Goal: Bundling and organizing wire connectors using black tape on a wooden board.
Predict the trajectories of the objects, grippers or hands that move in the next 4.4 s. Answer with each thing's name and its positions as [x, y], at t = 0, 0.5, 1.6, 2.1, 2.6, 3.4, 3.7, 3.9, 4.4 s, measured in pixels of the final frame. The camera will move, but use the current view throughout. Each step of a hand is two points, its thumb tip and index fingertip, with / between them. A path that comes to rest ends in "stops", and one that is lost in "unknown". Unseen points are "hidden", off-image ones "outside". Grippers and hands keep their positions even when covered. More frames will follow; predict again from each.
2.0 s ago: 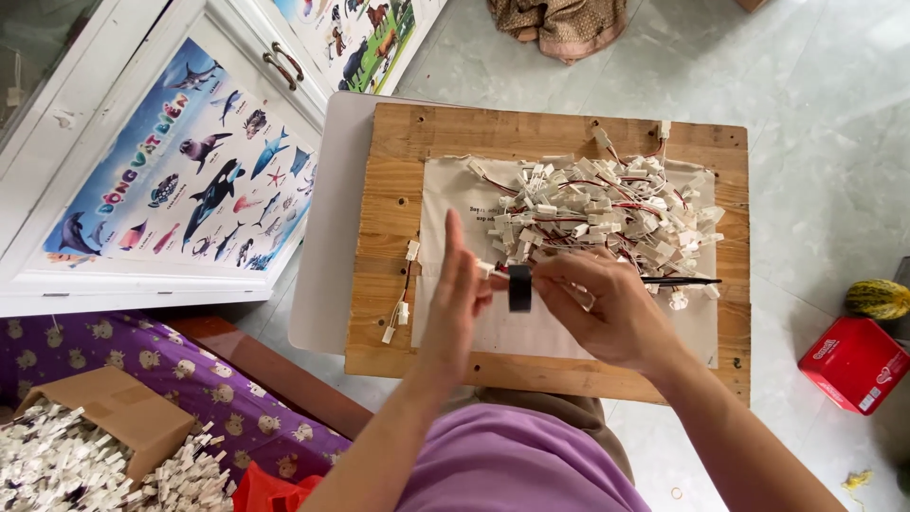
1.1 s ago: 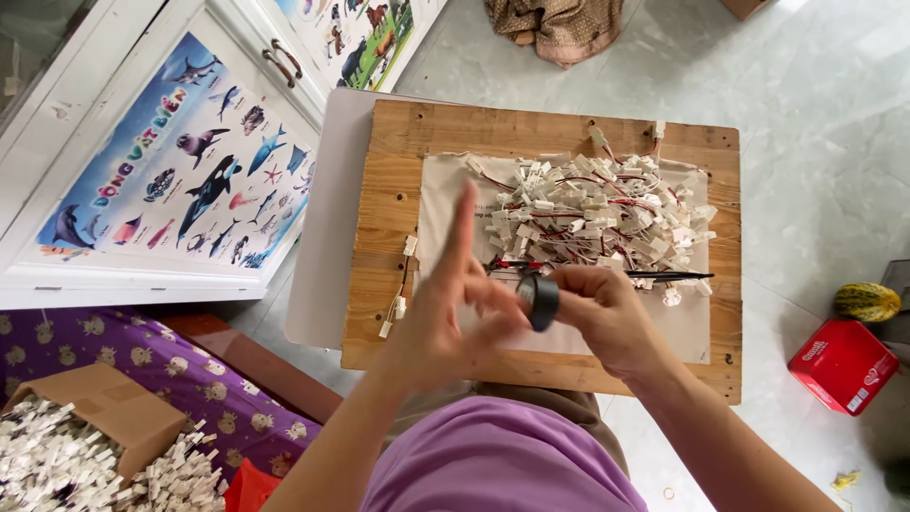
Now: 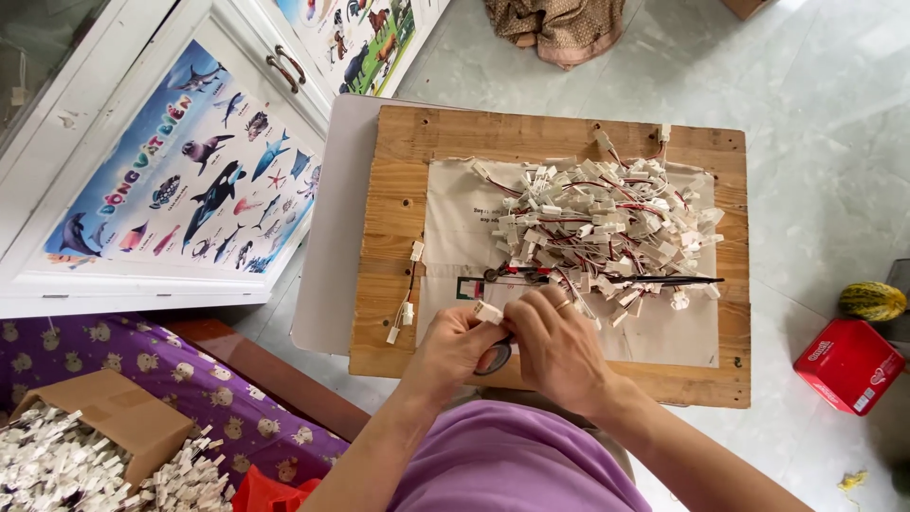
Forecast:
black tape roll: [492, 356] [458, 266] [400, 264] [491, 242] [466, 244] [525, 288] [524, 284] [526, 287] [533, 275]
wire with white connectors: [503, 321] [522, 312] [426, 300] hidden hidden [431, 291] stops
wire with white connectors: hidden hidden hidden [536, 254] [512, 266] [528, 268] [528, 269] [530, 268] [538, 259]
left hand: [506, 324]/[504, 345] [477, 272]/[471, 251] [429, 276]/[395, 246] [528, 252]/[505, 236] [496, 255]/[473, 232] [529, 290]/[473, 224] [529, 282]/[468, 220] [527, 277]/[470, 220] [510, 255]/[459, 223]
right hand: [514, 326]/[508, 311] [521, 304]/[510, 303] [622, 208]/[616, 193] [542, 270]/[534, 264] [527, 272]/[527, 272] [537, 280]/[537, 287] [538, 281]/[541, 297] [539, 281]/[538, 290] [548, 274]/[548, 271]

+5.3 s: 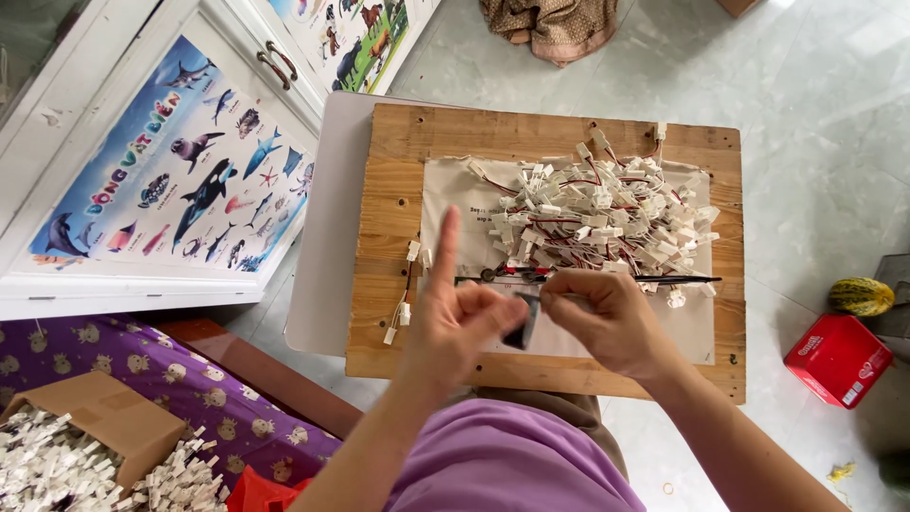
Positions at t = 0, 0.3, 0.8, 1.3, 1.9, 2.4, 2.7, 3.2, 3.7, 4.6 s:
black tape roll: [519, 321] [524, 324] [527, 304] [541, 309] [506, 328] [497, 345] [483, 389] [448, 268] [422, 278] [468, 241]
wire with white connectors: [535, 290] [532, 292] [540, 308] [555, 289] [514, 306] [496, 330] [506, 387] [503, 292] [469, 309] hidden
left hand: [517, 304]/[447, 213] [526, 331]/[448, 232] [528, 337]/[458, 247] [544, 363]/[480, 248] [507, 325]/[493, 275] [491, 330]/[498, 336] [501, 356]/[505, 370] [478, 280]/[459, 253] [458, 282]/[435, 257] [507, 247]/[484, 227]
right hand: [549, 298]/[542, 306] [543, 294]/[536, 300] [560, 306]/[550, 314] [563, 280]/[549, 281] [519, 314]/[528, 305] [512, 331]/[504, 315] [499, 360]/[499, 349] [505, 315]/[504, 312] [500, 309]/[484, 305] [520, 264]/[516, 250]

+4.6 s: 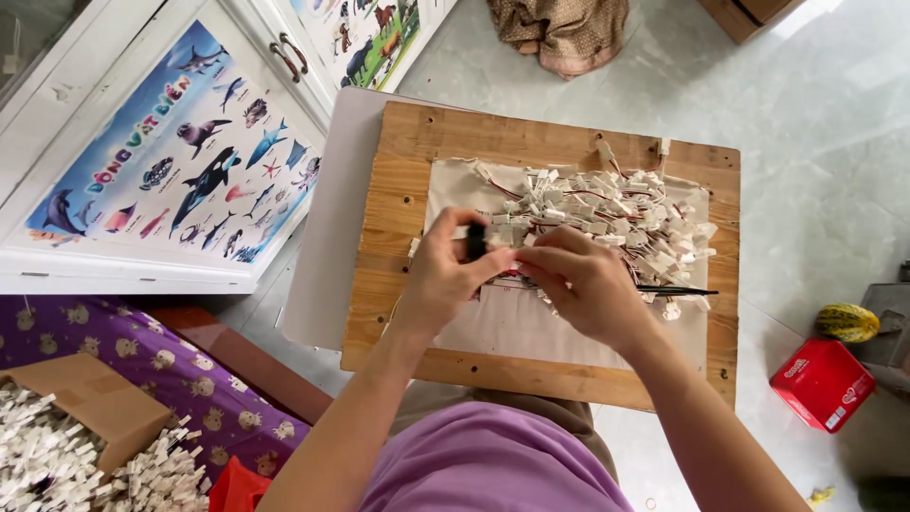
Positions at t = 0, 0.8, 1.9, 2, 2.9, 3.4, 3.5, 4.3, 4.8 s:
black tape roll: [475, 243] [521, 299] [533, 287] [535, 285] [534, 316] [488, 315] [480, 319] [456, 273] [396, 266]
wire with white connectors: [518, 262] [526, 278] [529, 310] [529, 308] [555, 291] [506, 301] [503, 299] [501, 298] [422, 300]
left hand: [514, 251]/[491, 230] [526, 289]/[476, 222] [492, 246]/[484, 186] [505, 251]/[487, 175] [534, 352]/[492, 280] [506, 317]/[511, 272] [502, 307]/[503, 296] [489, 281]/[466, 256] [432, 270]/[395, 250]
right hand: [526, 269]/[522, 255] [535, 284]/[531, 282] [549, 322]/[542, 323] [550, 325]/[544, 329] [563, 291]/[551, 294] [511, 310]/[502, 292] [511, 304]/[507, 290] [507, 320]/[504, 320] [529, 233]/[524, 219]

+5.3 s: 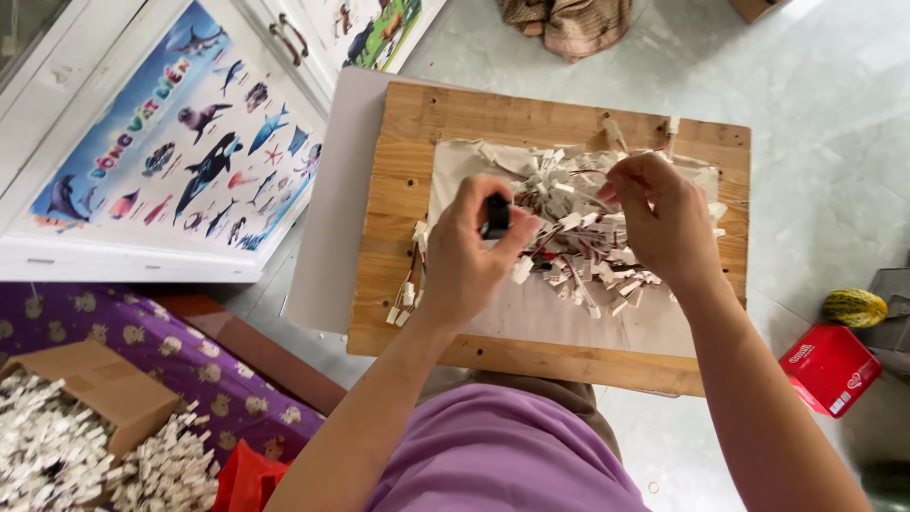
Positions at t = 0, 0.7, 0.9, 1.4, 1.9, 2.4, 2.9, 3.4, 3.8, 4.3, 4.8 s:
black tape roll: [495, 216] [501, 216] [488, 215] [462, 239] [533, 276] [535, 277] [558, 261] [551, 302] [562, 299] [506, 310] [490, 344]
wire with white connectors: [609, 203] [563, 219] [540, 239] [526, 257] [538, 260] [539, 259] [543, 283] [557, 292] [566, 266] [513, 294] [492, 319]
left hand: [535, 217]/[507, 200] [565, 236]/[515, 196] [535, 222]/[498, 199] [478, 239]/[472, 225] [536, 272]/[486, 204] [540, 246]/[489, 199] [540, 236]/[490, 149] [494, 306]/[462, 238] [565, 349]/[523, 256] [519, 310]/[511, 253] [501, 309]/[511, 321]
right hand: [618, 180]/[612, 179] [547, 239]/[553, 211] [531, 245]/[524, 221] [537, 270]/[536, 264] [547, 271]/[545, 267] [552, 273]/[546, 261] [563, 298]/[554, 297] [577, 294]/[569, 299] [586, 264]/[574, 268] [525, 296]/[516, 278] [511, 318]/[507, 306]

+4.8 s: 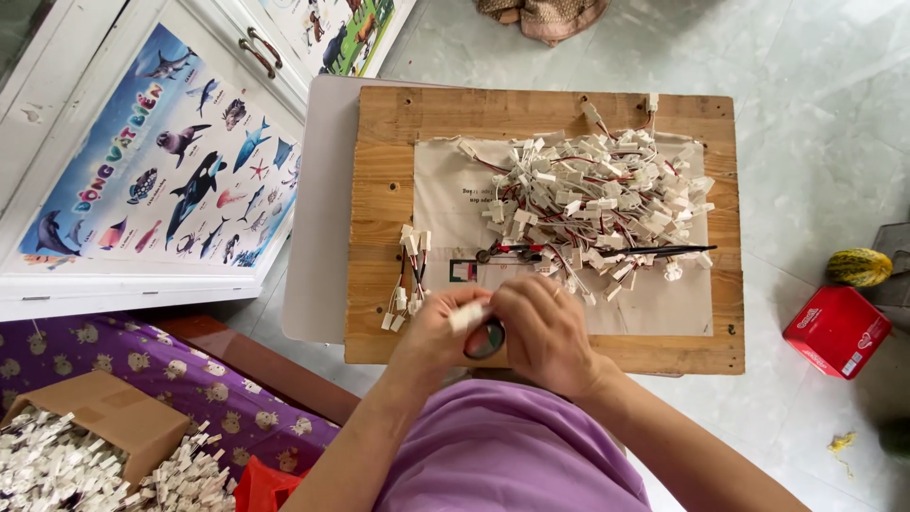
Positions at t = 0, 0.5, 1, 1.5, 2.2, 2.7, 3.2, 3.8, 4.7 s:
black tape roll: [485, 338] [442, 264] [408, 259] [454, 215] [437, 240] [520, 270] [523, 257] [528, 254] [518, 291]
wire with white connectors: [483, 313] [485, 289] [462, 289] hidden hidden hidden hidden hidden hidden
wire with white connectors: hidden hidden hidden [577, 199] [513, 246] [525, 253] [527, 246] [519, 273] [526, 281]
left hand: [493, 302]/[504, 313] [480, 266]/[460, 241] [447, 255]/[416, 238] [495, 210]/[462, 203] [443, 245]/[440, 239] [522, 263]/[467, 200] [520, 248]/[474, 189] [463, 210]/[466, 169] [479, 296]/[431, 234]
right hand: [501, 310]/[494, 298] [493, 307]/[489, 302] [480, 295]/[464, 269] [570, 212]/[561, 202] [534, 256]/[528, 250] [539, 263]/[532, 261] [534, 265]/[536, 259] [548, 284]/[544, 283] [554, 284]/[550, 299]

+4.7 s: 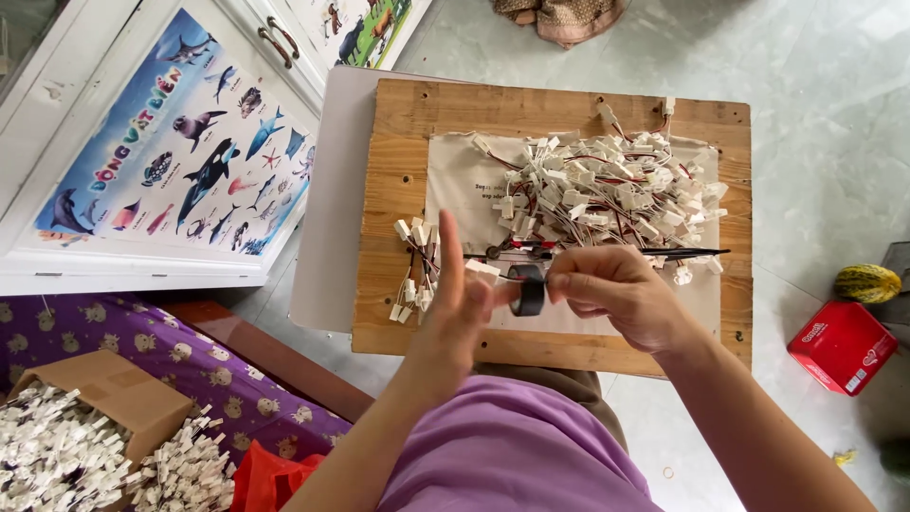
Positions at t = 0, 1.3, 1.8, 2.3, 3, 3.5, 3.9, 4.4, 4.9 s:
black tape roll: [526, 290] [489, 319] [463, 286] [455, 266] [511, 256] [564, 202] [469, 197] [526, 201] [470, 223]
wire with white connectors: [535, 280] [508, 298] [514, 283] [500, 280] hidden hidden hidden hidden hidden
wire with white connectors: hidden hidden hidden hidden [634, 272] [597, 227] [564, 211] [601, 195] [527, 236]
left hand: [487, 293]/[441, 229] [512, 310]/[505, 303] [468, 287]/[474, 294] [496, 274]/[467, 243] [552, 265]/[519, 230] [610, 222]/[574, 175] [514, 201]/[481, 180] [566, 223]/[543, 195] [510, 230]/[480, 206]
right hand: [563, 284]/[558, 299] [517, 305]/[518, 293] [527, 285]/[517, 272] [507, 298]/[491, 297] [610, 263]/[617, 253] [604, 242]/[621, 183] [623, 224]/[608, 196] [641, 182]/[648, 195] [545, 241]/[543, 233]

